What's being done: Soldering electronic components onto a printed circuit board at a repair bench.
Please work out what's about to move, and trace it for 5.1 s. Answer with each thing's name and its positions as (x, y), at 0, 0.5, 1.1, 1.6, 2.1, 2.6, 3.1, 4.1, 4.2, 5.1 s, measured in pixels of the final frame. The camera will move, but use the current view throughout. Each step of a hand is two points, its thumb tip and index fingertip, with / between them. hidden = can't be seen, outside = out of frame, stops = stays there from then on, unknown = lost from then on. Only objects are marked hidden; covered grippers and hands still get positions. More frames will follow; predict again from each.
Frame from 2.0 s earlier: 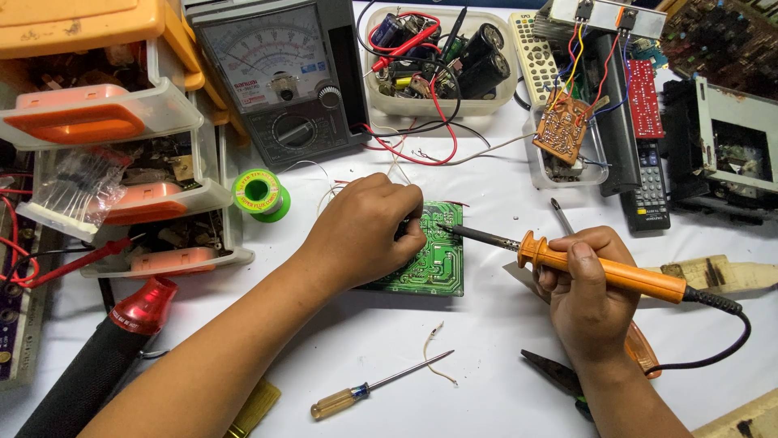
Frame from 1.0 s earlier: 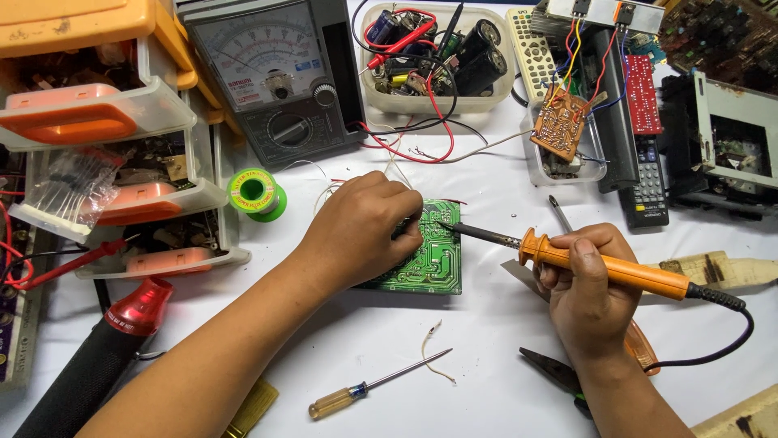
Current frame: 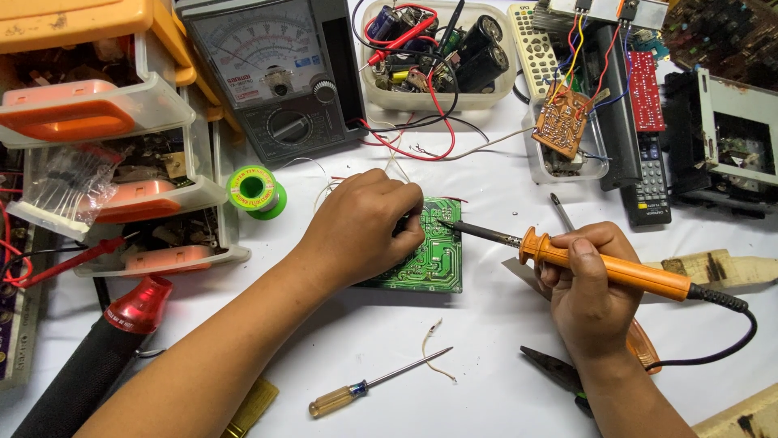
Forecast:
right hand: (579, 241)/(561, 251) (579, 241)/(561, 251) (588, 241)/(569, 248) (584, 237)/(564, 243) (582, 238)/(563, 246) (584, 235)/(565, 243) (587, 229)/(567, 239) stops

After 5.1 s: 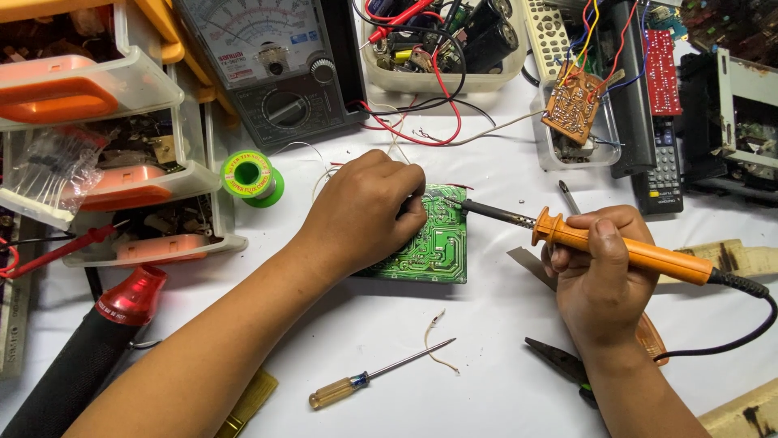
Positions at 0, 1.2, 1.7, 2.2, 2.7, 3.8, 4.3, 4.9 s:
right hand: (602, 220)/(579, 231) (589, 221)/(568, 230) (583, 226)/(567, 231) (583, 225)/(565, 232) (589, 223)/(570, 231) (599, 225)/(579, 233) (596, 227)/(577, 235) (594, 229)/(574, 236)

